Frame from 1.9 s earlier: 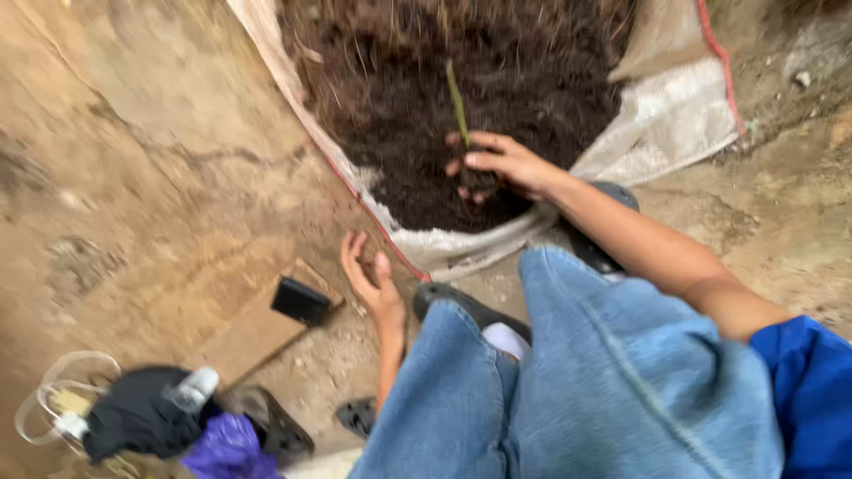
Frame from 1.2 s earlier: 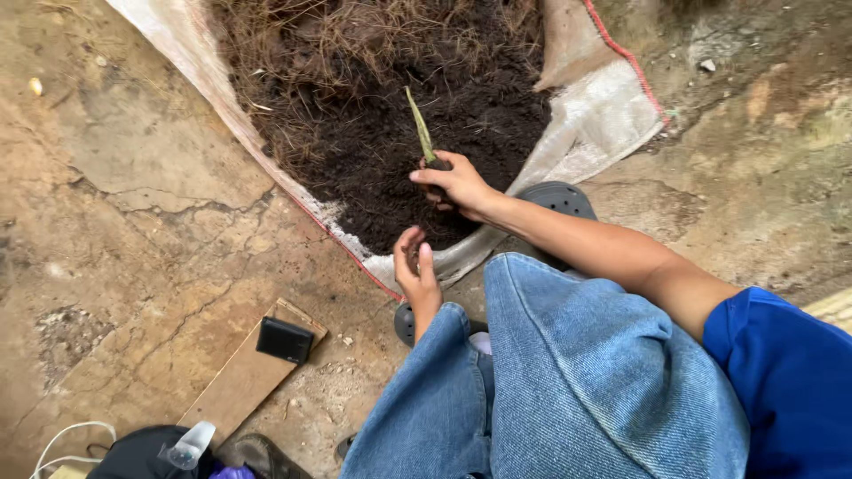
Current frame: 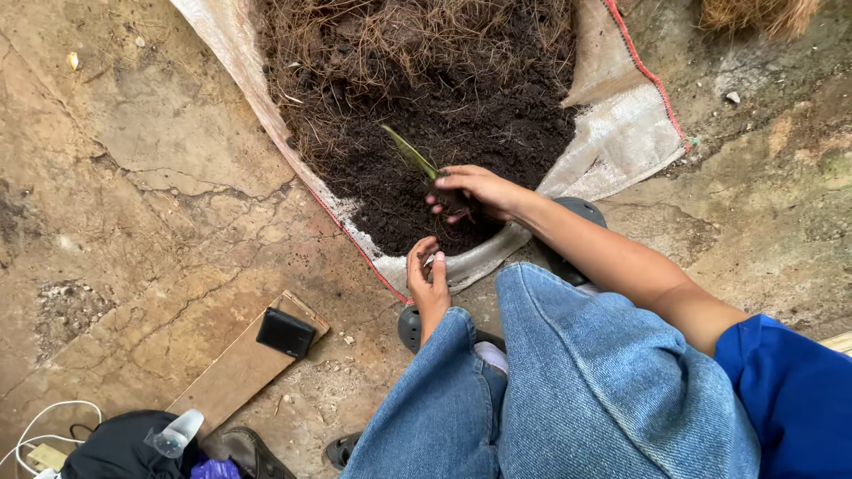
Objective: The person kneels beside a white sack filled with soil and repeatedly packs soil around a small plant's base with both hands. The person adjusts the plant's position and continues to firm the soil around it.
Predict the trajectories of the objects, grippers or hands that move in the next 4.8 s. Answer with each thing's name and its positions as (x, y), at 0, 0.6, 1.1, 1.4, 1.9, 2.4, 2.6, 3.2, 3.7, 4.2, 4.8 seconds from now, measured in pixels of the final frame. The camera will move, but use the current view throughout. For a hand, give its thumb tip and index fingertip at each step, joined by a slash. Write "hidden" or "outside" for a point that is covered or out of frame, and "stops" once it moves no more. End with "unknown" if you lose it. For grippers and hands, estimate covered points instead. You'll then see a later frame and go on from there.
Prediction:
small snake plant with soil root ball: (433, 176) (444, 176) (396, 173) (383, 189) (387, 197) (386, 196) (390, 196) (382, 206) (384, 207) (385, 188) (376, 191)
left hand: (438, 254)/(431, 239) (440, 255)/(434, 241) (395, 215)/(387, 194) (371, 209)/(386, 190) (382, 212)/(393, 196) (382, 211)/(399, 194) (384, 211)/(403, 194) (370, 211)/(394, 207) (370, 207)/(393, 205) (376, 215)/(400, 192) (382, 209)/(394, 192)
right hand: (442, 180)/(437, 186) (443, 195)/(446, 195) (437, 199)/(413, 171) (427, 183)/(406, 160) (443, 189)/(428, 177) (428, 229)/(400, 205) (423, 235)/(399, 216) (428, 224)/(413, 201) (419, 189)/(413, 180) (392, 253)/(384, 204) (403, 262)/(388, 207)

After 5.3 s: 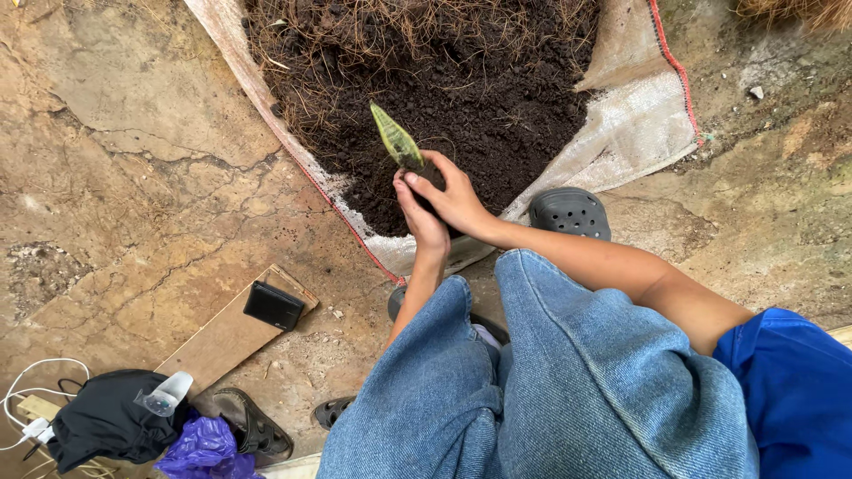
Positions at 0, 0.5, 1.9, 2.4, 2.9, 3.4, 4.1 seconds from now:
small snake plant with soil root ball: (410, 158) (426, 150) (362, 180) (392, 168) (389, 174) (403, 166) (417, 158)
left hand: (401, 184)/(417, 164) (383, 205)/(376, 170) (357, 194)/(371, 171) (373, 188)/(407, 170) (388, 187)/(410, 169) (374, 210)/(397, 171) (398, 204)/(386, 179)
right hand: (412, 178)/(415, 157) (420, 176)/(419, 162) (423, 185)/(425, 172) (395, 212)/(395, 192) (394, 208)/(397, 160) (395, 198)/(400, 162) (413, 194)/(411, 169)

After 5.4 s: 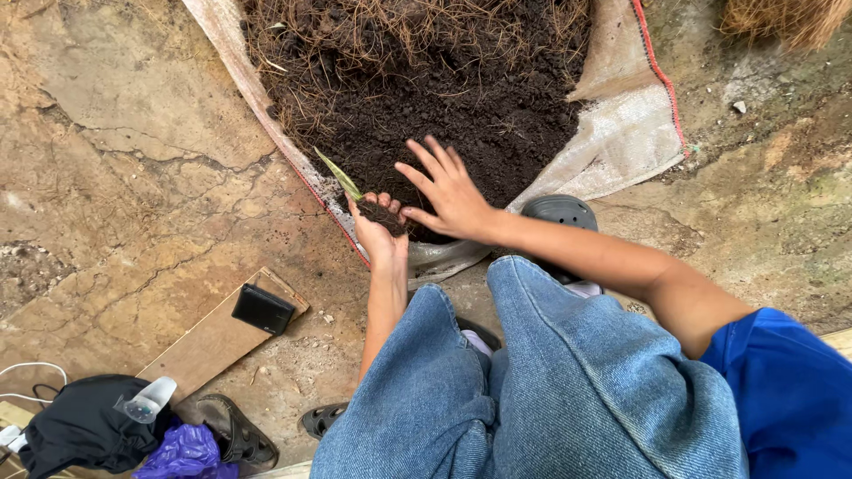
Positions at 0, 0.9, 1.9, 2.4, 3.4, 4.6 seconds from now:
small snake plant with soil root ball: (358, 198) (390, 181) (393, 186) (395, 202) (383, 174) (398, 167)
left hand: (346, 195)/(371, 200) (378, 184)/(391, 163) (374, 188)/(396, 159) (412, 192)/(419, 183) (368, 187)/(392, 161) (394, 189)/(399, 163)
right hand: (406, 218)/(397, 171) (405, 170)/(394, 162) (411, 186)/(399, 166) (420, 189)/(411, 150) (423, 194)/(419, 162) (430, 179)/(429, 172)

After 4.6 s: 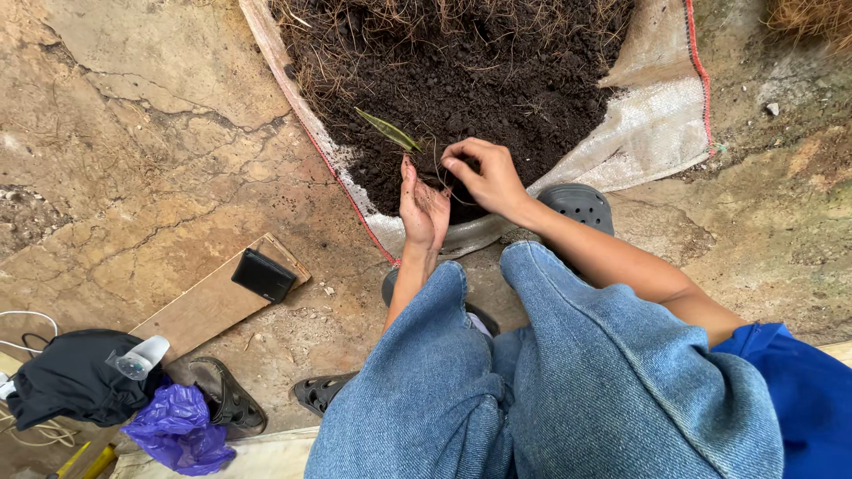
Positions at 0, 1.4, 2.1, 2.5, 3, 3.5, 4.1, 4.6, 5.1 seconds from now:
small snake plant with soil root ball: (414, 148) (427, 159) (443, 138) stops
left hand: (408, 169)/(414, 143) (431, 177)/(428, 148) (446, 182)/(426, 151) (446, 178)/(424, 150) (448, 181)/(422, 152) (449, 183)/(422, 153) (453, 179)/(424, 158) (452, 181)/(417, 158) (427, 186)/(423, 175)
right hand: (446, 162)/(446, 155) (455, 137)/(452, 132) (435, 165)/(442, 146) (447, 141)/(446, 131) (438, 159)/(447, 145) (433, 173)/(435, 159) (437, 165)/(437, 154) (437, 160)/(436, 152) (453, 154)/(452, 146)

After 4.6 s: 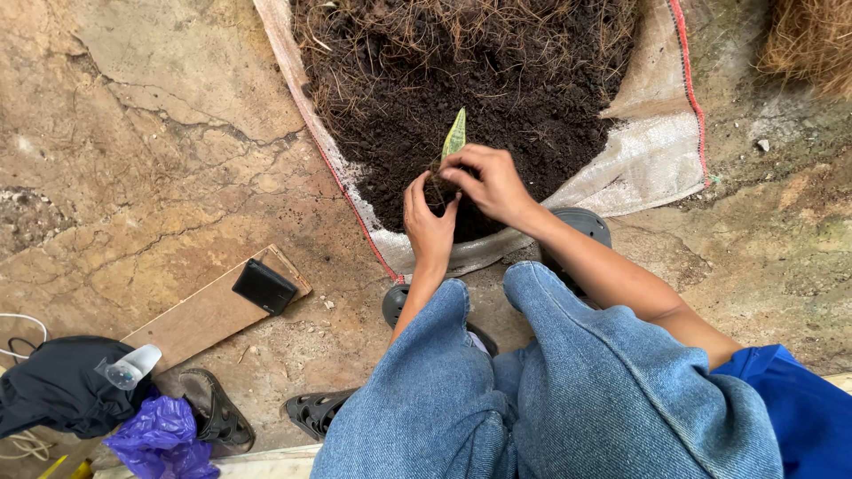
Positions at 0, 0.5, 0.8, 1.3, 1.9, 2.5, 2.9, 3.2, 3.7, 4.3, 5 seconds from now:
small snake plant with soil root ball: (450, 157) (452, 156) (452, 156) (452, 156) (452, 156) (463, 158) (444, 159) (429, 156) (452, 151) (462, 142) (490, 129)
left hand: (458, 195)/(426, 171) (434, 197)/(430, 187) (413, 189)/(413, 185) (456, 186)/(450, 168) (476, 187)/(436, 154) (472, 179)/(449, 151) (453, 168)/(439, 148) (420, 166)/(433, 149) (445, 164)/(468, 151) (450, 155)/(475, 147) (465, 174)/(453, 147)
right hand: (446, 173)/(445, 165) (461, 168)/(461, 161) (474, 165)/(472, 160) (462, 134)/(458, 146) (483, 17)/(483, 5) (487, 184)/(487, 168) (469, 182)/(464, 142) (467, 203)/(459, 179) (444, 199)/(435, 174) (465, 171)/(483, 129) (468, 143)/(478, 151)

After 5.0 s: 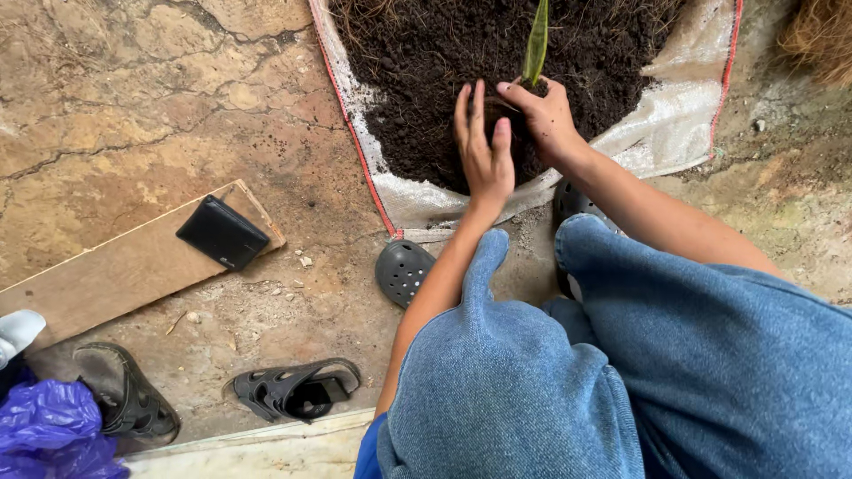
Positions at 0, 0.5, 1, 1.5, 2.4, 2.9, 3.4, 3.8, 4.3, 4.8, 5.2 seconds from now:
small snake plant with soil root ball: (531, 77) (477, 82) (424, 102) (434, 97) (436, 90) (434, 96) (433, 118) (427, 126) (436, 119) (427, 111) (436, 102)
left hand: (513, 120)/(490, 89) (495, 108)/(463, 80) (425, 105)/(445, 85) (436, 94)/(461, 77) (440, 95)/(469, 86) (457, 91)/(469, 86) (462, 111)/(465, 104) (456, 121)/(466, 121) (450, 115)/(473, 117) (426, 99)/(458, 96) (447, 98)/(471, 80)
right hand: (505, 88)/(510, 100) (505, 106)/(494, 95) (475, 169)/(486, 99) (497, 92)/(494, 82) (468, 140)/(461, 112) (475, 142)/(462, 110) (488, 77)/(478, 57) (459, 117)/(454, 97) (488, 138)/(482, 109) (493, 76)/(494, 89) (477, 114)/(467, 90)

